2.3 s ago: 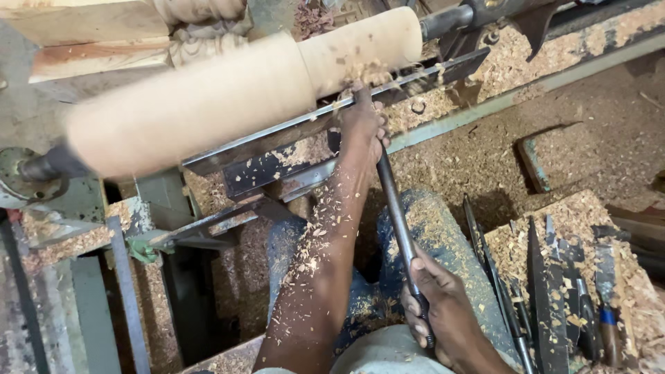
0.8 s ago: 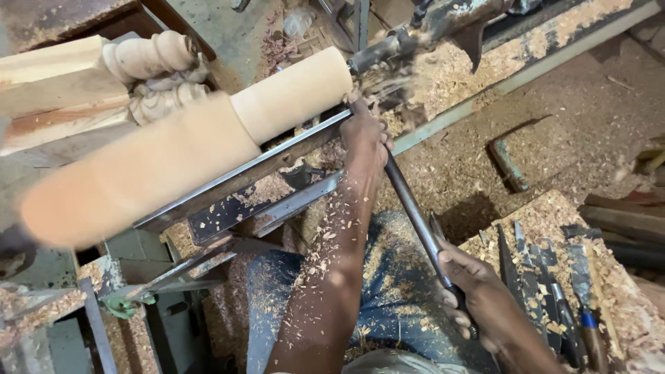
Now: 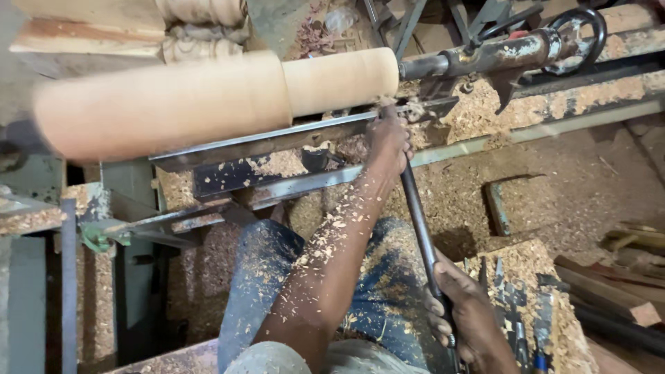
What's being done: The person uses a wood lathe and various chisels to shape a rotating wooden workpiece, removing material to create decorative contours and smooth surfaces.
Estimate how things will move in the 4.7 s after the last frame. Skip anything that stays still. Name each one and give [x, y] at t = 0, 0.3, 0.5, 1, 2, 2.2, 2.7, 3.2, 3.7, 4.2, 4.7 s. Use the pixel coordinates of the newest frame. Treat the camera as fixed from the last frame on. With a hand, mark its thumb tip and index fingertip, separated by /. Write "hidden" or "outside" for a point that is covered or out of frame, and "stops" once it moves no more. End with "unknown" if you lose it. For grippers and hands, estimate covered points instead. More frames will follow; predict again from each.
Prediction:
long round steel gouge: [421, 231] [410, 238] [406, 240] [398, 234] [385, 233] [386, 235] [515, 284] [530, 347] [530, 285] stops
metal spring dividers: hidden hidden hidden hidden hidden hidden hidden [399, 139] [369, 139] [405, 187] [473, 245]
left hand: [385, 98]/[400, 127] [374, 96]/[394, 124] [369, 97]/[390, 124] [367, 102]/[382, 123] [353, 104]/[373, 125] [345, 106]/[360, 131] [423, 105]/[393, 79] [363, 72]/[341, 83] [377, 156]/[364, 150] [400, 224]/[395, 229] [345, 128]/[309, 124]
right hand: [441, 267]/[429, 247] [428, 269]/[416, 243] [425, 269]/[411, 243] [419, 269]/[406, 245] [412, 274]/[397, 251] [405, 274]/[393, 253] [502, 322]/[493, 327] outside [481, 250]/[478, 247] [395, 192]/[383, 194] [467, 255]/[458, 248]

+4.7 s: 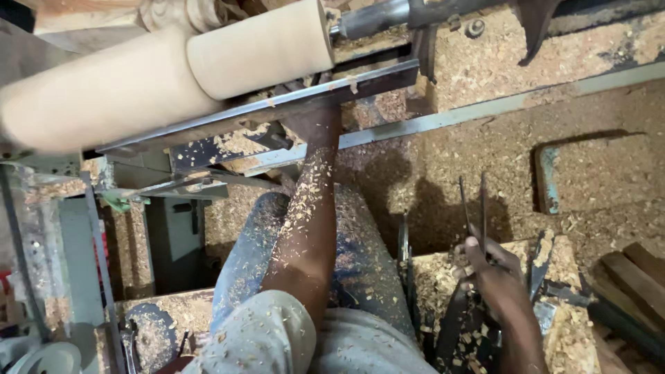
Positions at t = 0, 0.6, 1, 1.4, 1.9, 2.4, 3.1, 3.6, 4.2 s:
metal spring dividers: [477, 234] [474, 259] [471, 271] [496, 232] [332, 152] [327, 138] [356, 168] [372, 104] [348, 104]
left hand: [327, 77]/[284, 75] [348, 128]/[325, 109] [399, 40]/[388, 16] [418, 202]/[422, 166] [313, 99]/[334, 105] [314, 87]/[331, 96] [306, 147]/[314, 140] [251, 276]/[257, 268] [301, 275]/[309, 264]
right hand: [469, 244]/[467, 230] [464, 281]/[468, 263] [475, 302]/[481, 280] [501, 246]/[481, 248] [348, 151]/[341, 165] [340, 138]/[334, 152] [376, 170]/[375, 166] [358, 111]/[374, 100] [532, 316]/[536, 308]

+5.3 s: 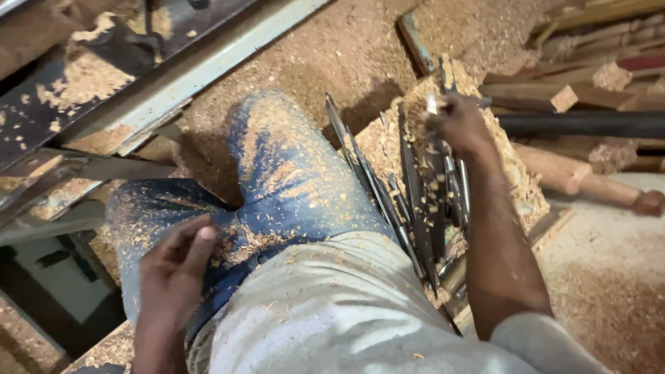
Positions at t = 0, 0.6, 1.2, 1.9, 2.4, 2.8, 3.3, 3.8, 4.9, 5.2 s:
flat tapered steel chisel: [436, 171] [246, 169] [112, 141] [111, 141] [101, 141] [85, 162] [137, 124] [96, 132] [95, 137] [97, 117]
left hand: [209, 231]/[209, 218] [246, 108]/[264, 110] [30, 20]/[81, 27] [15, 26]/[81, 31] [31, 11]/[91, 29] [16, 24]/[67, 29] [34, 33]/[88, 39] [27, 22]/[96, 35] [28, 19]/[86, 29] [25, 22]/[83, 33]
right hand: [420, 117]/[429, 104] [300, 139]/[306, 102] [155, 183]/[155, 130] [151, 179]/[151, 125] [133, 185]/[144, 130] [136, 213]/[148, 147] [178, 158]/[177, 108] [150, 181]/[155, 129] [155, 192]/[146, 127] [157, 165]/[156, 107]

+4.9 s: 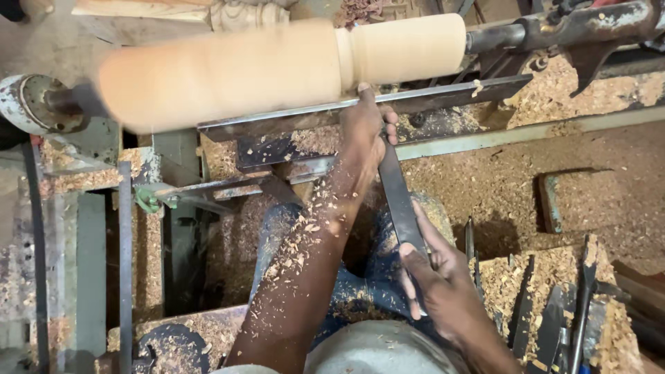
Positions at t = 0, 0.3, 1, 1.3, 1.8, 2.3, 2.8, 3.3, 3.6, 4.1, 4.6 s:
flat tapered steel chisel: [399, 199] [408, 192] [405, 195] [451, 178] [414, 194] [425, 186] [403, 199] [403, 196] [438, 187] [408, 196] [453, 173]
left hand: [363, 83]/[384, 101] [357, 83]/[379, 101] [357, 83]/[377, 102] [351, 92]/[374, 100] [361, 90]/[375, 97] [349, 91]/[371, 107] [360, 92]/[377, 105] [359, 89]/[376, 107] [358, 95]/[371, 105] [360, 91]/[374, 108] [359, 92]/[377, 103]
right hand: [401, 253]/[413, 200] [416, 236]/[421, 186] [420, 243]/[426, 193] [487, 211]/[466, 172] [434, 239]/[439, 199] [456, 224]/[448, 190] [417, 252]/[424, 210] [418, 246]/[422, 199] [471, 225]/[461, 195] [427, 245]/[430, 199] [499, 205]/[473, 176]

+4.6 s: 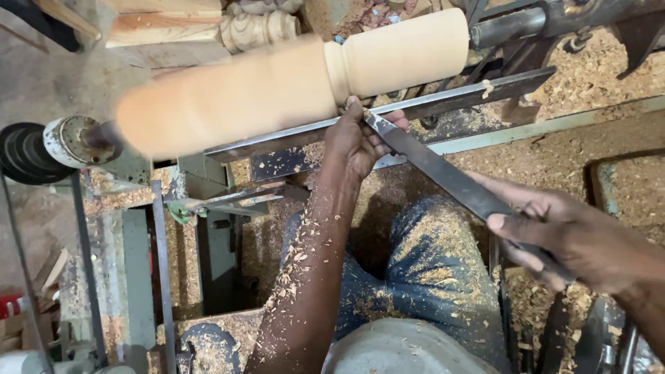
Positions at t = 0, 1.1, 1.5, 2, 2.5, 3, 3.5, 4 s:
flat tapered steel chisel: [454, 182] [421, 191] [426, 183] [415, 191] [363, 213] [401, 196] [396, 204] [385, 206]
left hand: [352, 97]/[374, 106] [331, 106]/[358, 117] [325, 108]/[354, 117] [341, 103]/[372, 116] [350, 92]/[364, 93] [340, 87]/[365, 99] [347, 88]/[362, 88] [342, 97]/[359, 102]
right hand: [499, 224]/[474, 186] [467, 240]/[455, 202] [476, 231]/[459, 191] [440, 239]/[436, 189] [339, 268]/[368, 209] [392, 240]/[398, 186] [370, 249]/[375, 190] [365, 252]/[381, 197]

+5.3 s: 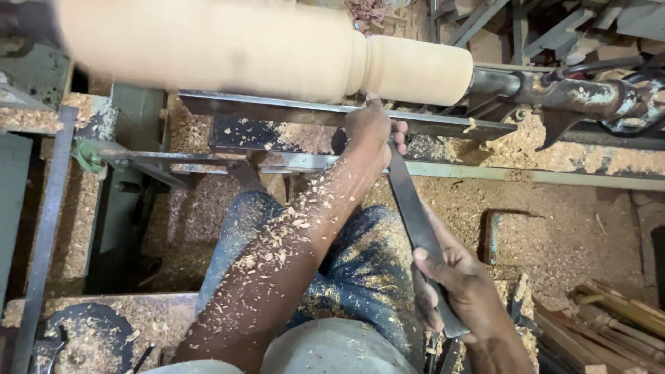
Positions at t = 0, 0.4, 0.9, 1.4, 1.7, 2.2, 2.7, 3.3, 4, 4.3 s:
flat tapered steel chisel: [412, 213] [411, 212] [378, 212] [378, 216] [385, 214] [435, 227] [432, 228] [433, 227] [421, 232] [485, 281]
left hand: [374, 92]/[388, 111] [365, 90]/[383, 108] [367, 97]/[381, 113] [368, 96]/[381, 114] [370, 95]/[385, 115] [422, 112]/[441, 135] [415, 102]/[429, 130] [422, 101]/[436, 128] [418, 108]/[426, 122] [464, 191]/[453, 194]
right hand: [420, 252]/[416, 202] [417, 248]/[414, 197] [374, 258]/[394, 209] [367, 255]/[389, 209] [377, 256]/[394, 205] [439, 275]/[451, 233] [444, 271]/[452, 223] [441, 269]/[450, 222] [443, 269]/[450, 228] [482, 333]/[484, 303]

